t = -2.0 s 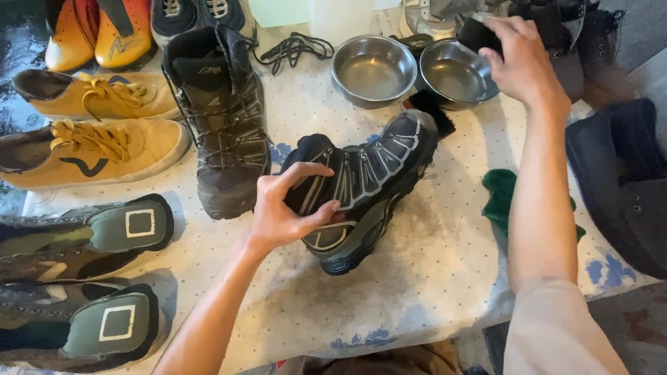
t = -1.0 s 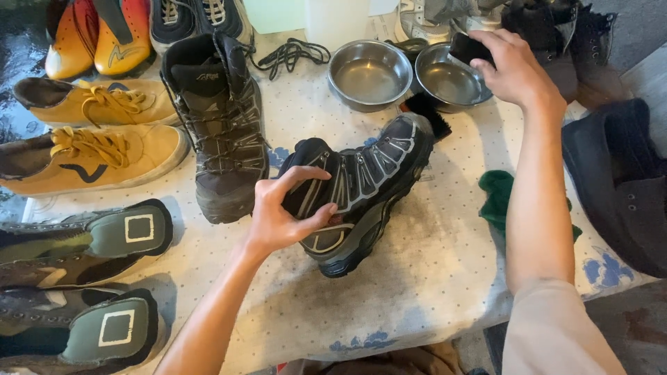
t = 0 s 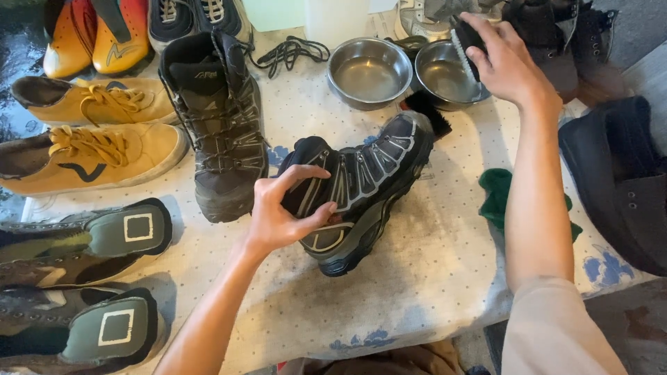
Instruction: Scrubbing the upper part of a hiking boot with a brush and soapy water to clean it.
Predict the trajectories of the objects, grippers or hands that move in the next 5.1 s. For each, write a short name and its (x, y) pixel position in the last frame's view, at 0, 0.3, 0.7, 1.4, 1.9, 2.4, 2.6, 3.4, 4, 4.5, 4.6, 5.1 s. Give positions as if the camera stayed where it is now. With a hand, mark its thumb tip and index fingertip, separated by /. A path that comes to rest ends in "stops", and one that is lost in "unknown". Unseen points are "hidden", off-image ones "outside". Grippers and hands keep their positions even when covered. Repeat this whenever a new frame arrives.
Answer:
dark scrub brush with white bristles: (468, 48) (466, 48) (465, 49) (467, 52) (468, 46) (461, 44) (499, 15) (398, 207) (439, 110) (465, 47) (483, 36) (518, 13)
right hand: (474, 51)/(464, 16) (472, 52)/(463, 18) (473, 52)/(457, 18) (472, 56)/(456, 23) (471, 58)/(469, 15) (469, 56)/(463, 19) (504, 10)/outside (399, 195)/(403, 174) outside (475, 46)/(473, 14) (486, 40)/(487, 6) (514, 9)/outside

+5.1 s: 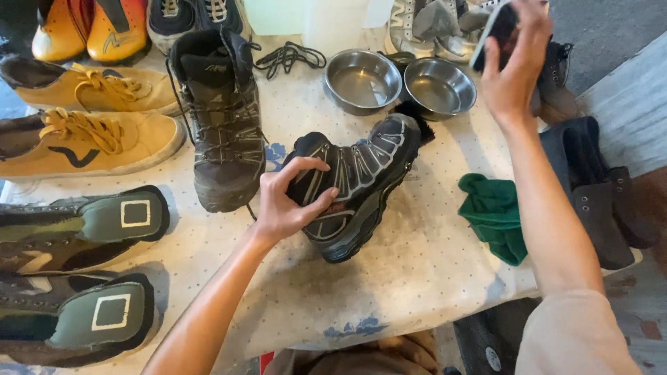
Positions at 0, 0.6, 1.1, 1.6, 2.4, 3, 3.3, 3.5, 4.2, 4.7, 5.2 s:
dark scrub brush with white bristles: (498, 34) (455, 42) (448, 55) (421, 169) (384, 211) (403, 197) (402, 202) (384, 225) (392, 214) (353, 251) (383, 226)
left hand: (335, 188)/(326, 169) (335, 189)/(324, 170) (334, 187)/(324, 170) (335, 188)/(324, 170) (337, 187)/(328, 163) (342, 189)/(334, 165) (344, 190)/(335, 172) stops
right hand: (495, 31)/(516, 2) (454, 68)/(435, 52) (455, 69)/(442, 46) (425, 159)/(429, 129) (373, 244)/(393, 184) (376, 227)/(400, 181) (371, 231)/(399, 180) (364, 246)/(387, 193) (359, 249)/(393, 195) (328, 274)/(362, 224) (354, 252)/(396, 201)

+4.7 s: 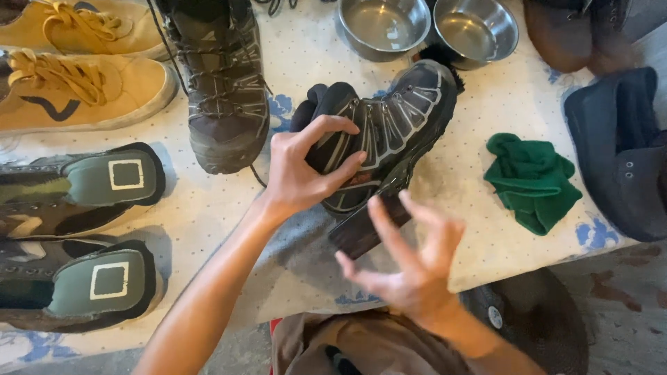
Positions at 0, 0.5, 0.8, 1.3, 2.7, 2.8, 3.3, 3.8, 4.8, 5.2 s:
dark scrub brush with white bristles: (370, 224) (406, 197) (414, 181) (410, 178) (412, 175) (434, 144) (448, 126) (443, 131) (445, 130) (441, 125)
left hand: (364, 152)/(356, 132) (364, 152)/(357, 133) (364, 151)/(356, 133) (361, 151)/(351, 133) (357, 150)/(346, 134) stops
right hand: (341, 248)/(383, 194) (371, 225)/(422, 168) (381, 215)/(427, 161) (391, 204)/(434, 154) (390, 204)/(426, 144) (404, 180)/(447, 123) (419, 160)/(463, 107) (418, 167)/(461, 112) (412, 162)/(449, 103) (423, 151)/(462, 93)

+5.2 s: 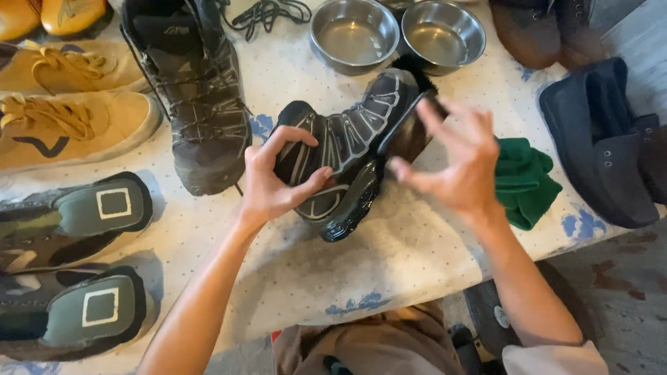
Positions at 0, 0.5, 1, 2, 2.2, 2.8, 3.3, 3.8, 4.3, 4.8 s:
dark scrub brush with white bristles: (411, 131) (405, 138) (427, 106) (381, 180) (381, 192) (371, 200) (403, 170) (400, 174) (400, 173) (369, 206)
left hand: (331, 167)/(314, 148) (330, 166)/(313, 147) (330, 166)/(312, 148) (331, 168)/(315, 147) (331, 167)/(316, 149) (335, 170)/(320, 149) (337, 170)/(324, 150) stops
right hand: (396, 157)/(426, 100) (388, 165)/(417, 106) (402, 148)/(437, 87) (373, 207)/(394, 142) (366, 229)/(385, 163) (355, 230)/(378, 168) (375, 207)/(400, 148) (375, 207)/(399, 151) (375, 203)/(399, 146) (354, 235)/(374, 171)

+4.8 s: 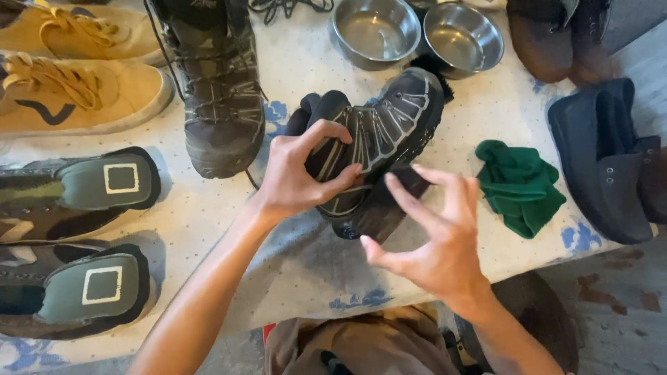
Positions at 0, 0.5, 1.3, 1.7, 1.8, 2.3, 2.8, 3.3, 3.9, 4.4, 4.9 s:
dark scrub brush with white bristles: (387, 205) (383, 213) (396, 210) (377, 217) (399, 199) (389, 205) (390, 207) (387, 206) (379, 227) (388, 213) (423, 157)
right hand: (367, 233)/(397, 171) (359, 235)/(393, 179) (352, 238)/(399, 194) (350, 242)/(394, 187) (360, 230)/(407, 181) (366, 230)/(404, 180) (369, 230)/(405, 177) (372, 235)/(401, 174) (355, 259)/(392, 207) (374, 248)/(407, 189) (404, 192)/(441, 141)

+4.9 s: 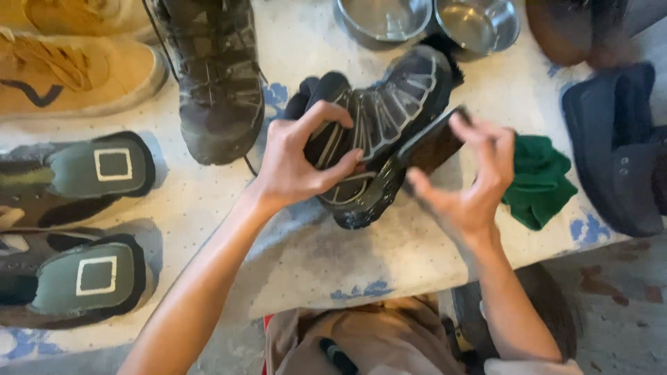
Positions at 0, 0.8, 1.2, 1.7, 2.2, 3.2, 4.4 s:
dark scrub brush with white bristles: (431, 144) (447, 116) (436, 130) (437, 118) (457, 86) (443, 114) (465, 71)
left hand: (360, 151)/(350, 130) (356, 150)/(345, 128) (357, 153)/(345, 129) (356, 151)/(345, 128) (357, 152)/(345, 129) (354, 149)/(340, 126) (340, 139)/(325, 118)
right hand: (410, 180)/(452, 126) (415, 153)/(455, 102) (411, 157)/(447, 104) (416, 145)/(449, 86) (430, 130)/(455, 67) (415, 153)/(453, 92) (437, 113)/(469, 50)

